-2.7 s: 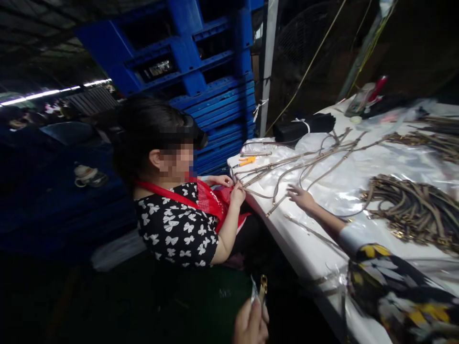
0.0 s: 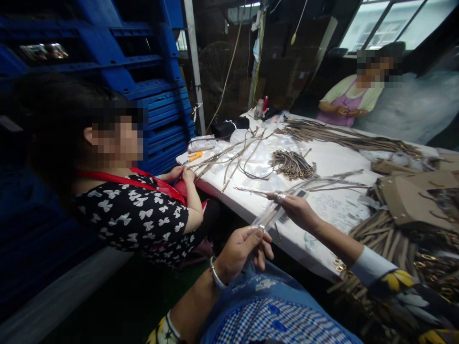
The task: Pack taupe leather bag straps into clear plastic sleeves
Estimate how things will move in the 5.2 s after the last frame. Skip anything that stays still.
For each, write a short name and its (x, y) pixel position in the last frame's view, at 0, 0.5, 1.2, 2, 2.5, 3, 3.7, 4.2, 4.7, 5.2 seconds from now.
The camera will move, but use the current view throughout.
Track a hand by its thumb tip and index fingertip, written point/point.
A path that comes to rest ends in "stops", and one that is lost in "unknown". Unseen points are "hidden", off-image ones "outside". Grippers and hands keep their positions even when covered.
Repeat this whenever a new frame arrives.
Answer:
taupe leather strap with gold clasps: (268, 217) (279, 220) (261, 232) (284, 220) (267, 241) (283, 219) (279, 247) (299, 204) (286, 220) (290, 243)
clear plastic sleeve: (266, 215) (281, 215) (261, 232) (282, 221) (266, 240) (291, 200) (280, 245) (304, 203) (287, 219) (286, 239)
left hand: (263, 231)/(271, 242) (266, 250)/(271, 252) (232, 213)/(234, 209) (274, 237)/(278, 250) (255, 225)/(257, 217) (276, 242)/(282, 257) (270, 252)/(278, 240) (278, 237)/(284, 242) (270, 229)/(277, 242) (258, 228)/(274, 225)
right hand: (279, 203)/(270, 198) (306, 184)/(303, 176) (285, 240)/(289, 259) (298, 210)/(288, 203) (281, 238)/(279, 254) (292, 207)/(284, 192) (284, 240)/(281, 254) (317, 201)/(294, 192) (286, 234)/(284, 229) (296, 247)/(292, 261)

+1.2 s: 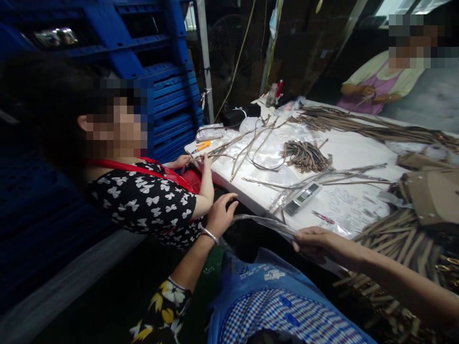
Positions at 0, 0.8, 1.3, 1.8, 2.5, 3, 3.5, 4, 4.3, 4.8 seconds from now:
taupe leather strap with gold clasps: (269, 224) (294, 213) (275, 233) (293, 212) (287, 240) (312, 197) (296, 213) (299, 236) (314, 226) (353, 186)
clear plastic sleeve: (269, 224) (292, 214) (274, 232) (304, 193) (288, 238) (319, 196) (298, 212) (295, 232) (314, 223) (356, 184)
left hand: (240, 203)/(241, 199) (282, 229)/(285, 242) (263, 217)/(265, 209) (284, 235)/(289, 249) (277, 244)/(286, 233) (287, 230)/(292, 234) (278, 221)/(285, 235) (265, 219)/(282, 218) (289, 221)/(298, 212) (335, 208)/(335, 219)
right hand: (294, 233)/(297, 252) (310, 203)/(299, 195) (290, 231)/(286, 246) (304, 200)/(296, 184) (293, 233)/(289, 246) (335, 195)/(309, 184) (295, 227)/(293, 221) (305, 241)/(300, 254) (332, 225)/(311, 231) (368, 187)/(347, 177)

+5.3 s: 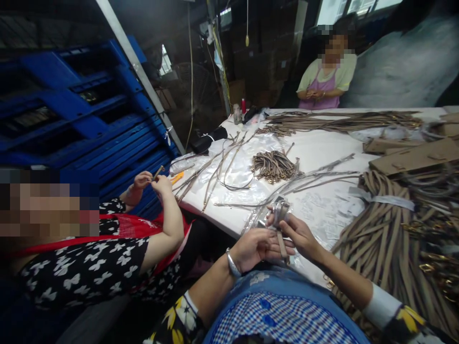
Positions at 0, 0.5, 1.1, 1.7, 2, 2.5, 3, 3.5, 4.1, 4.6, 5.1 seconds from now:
taupe leather strap with gold clasps: (280, 218) (289, 222) (291, 216) (290, 211) (289, 207) (288, 209) (300, 234) (296, 238) (303, 248) (299, 249) (293, 205)
clear plastic sleeve: (280, 212) (288, 219) (288, 216) (288, 211) (287, 206) (288, 209) (301, 236) (294, 236) (303, 247) (299, 249) (294, 204)
left hand: (281, 237)/(290, 242) (293, 225)/(293, 245) (290, 223)/(287, 237) (290, 219)/(290, 215) (289, 217)/(289, 210) (291, 214)/(290, 212) (274, 234)/(277, 216) (281, 234)/(286, 229) (301, 248)/(299, 246) (297, 248)/(294, 242) (285, 232)/(294, 240)
right hand: (281, 223)/(271, 223) (286, 229)/(277, 217) (292, 210)/(281, 208) (293, 205)/(282, 202) (295, 204)/(284, 201) (297, 203)/(288, 200) (302, 235)/(296, 246) (304, 237)/(306, 250) (316, 245)/(304, 260) (312, 245)/(308, 261) (304, 202)/(292, 201)

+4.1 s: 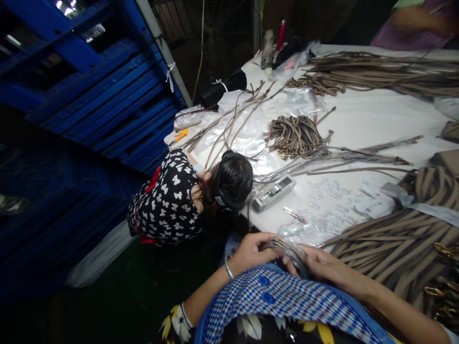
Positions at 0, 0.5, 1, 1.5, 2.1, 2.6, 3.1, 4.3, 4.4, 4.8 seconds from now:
taupe leather strap with gold clasps: (288, 252) (283, 252) (296, 201) (274, 208) (272, 219) (271, 219) (272, 218) (254, 206) stops
clear plastic sleeve: (288, 251) (283, 252) (297, 201) (274, 208) (270, 224) (268, 221) (268, 220) (256, 209) stops
left hand: (285, 252)/(286, 244) (280, 251)/(281, 240) (273, 228)/(282, 236) (269, 222)/(275, 236) (258, 210)/(264, 215) (271, 225)/(273, 222) (274, 227)/(273, 223) (257, 214)/(259, 215) stops
right hand: (304, 260)/(285, 264) (299, 256)/(289, 266) (311, 204)/(296, 196) (271, 222)/(264, 210) (275, 219)/(264, 216) (272, 220)/(261, 210) (274, 222)/(261, 211) (297, 195)/(298, 198) (297, 193)/(302, 194) (298, 189)/(301, 190)

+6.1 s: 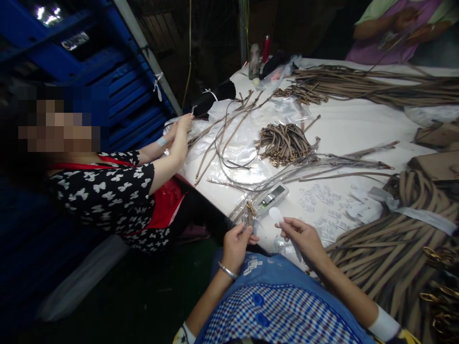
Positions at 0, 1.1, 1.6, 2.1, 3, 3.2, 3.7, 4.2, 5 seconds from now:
taupe leather strap with gold clasps: (249, 216) (270, 232) (275, 232) stops
clear plastic sleeve: (249, 221) (268, 238) (272, 239) (272, 233) (276, 239) stops
white paper label strip: (276, 216) (260, 220) (275, 227) (281, 248) (283, 242) (281, 240) (278, 233) stops
left hand: (253, 226)/(254, 230) (264, 233)/(267, 219) (270, 228)/(273, 230) (273, 241)/(280, 234) (275, 239)/(280, 237) (278, 240)/(280, 235) (275, 231)/(275, 228) stops
right hand: (280, 223)/(278, 222) (268, 227)/(263, 229) (276, 226)/(271, 226) (281, 244)/(283, 243) (282, 234)/(278, 233) (282, 233)/(278, 233) (280, 231)/(278, 234) (280, 231)/(278, 235) (279, 233)/(275, 228)

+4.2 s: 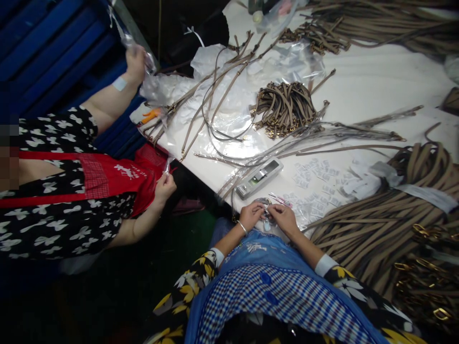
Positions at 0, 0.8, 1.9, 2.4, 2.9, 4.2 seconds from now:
white paper label strip: (266, 208) (266, 211) hidden (265, 211) (263, 215) (261, 220)
left hand: (265, 209)/(265, 208) (267, 206)/(265, 207) (272, 217)/(273, 218) (257, 206)/(257, 204) (259, 214)/(255, 199) (259, 210)/(260, 204)

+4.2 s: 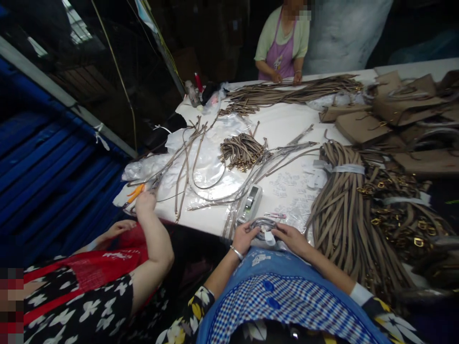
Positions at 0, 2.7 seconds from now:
left hand: (262, 227)/(261, 223) (247, 219)/(245, 221)
right hand: (272, 230)/(267, 230) (255, 155)/(254, 158)

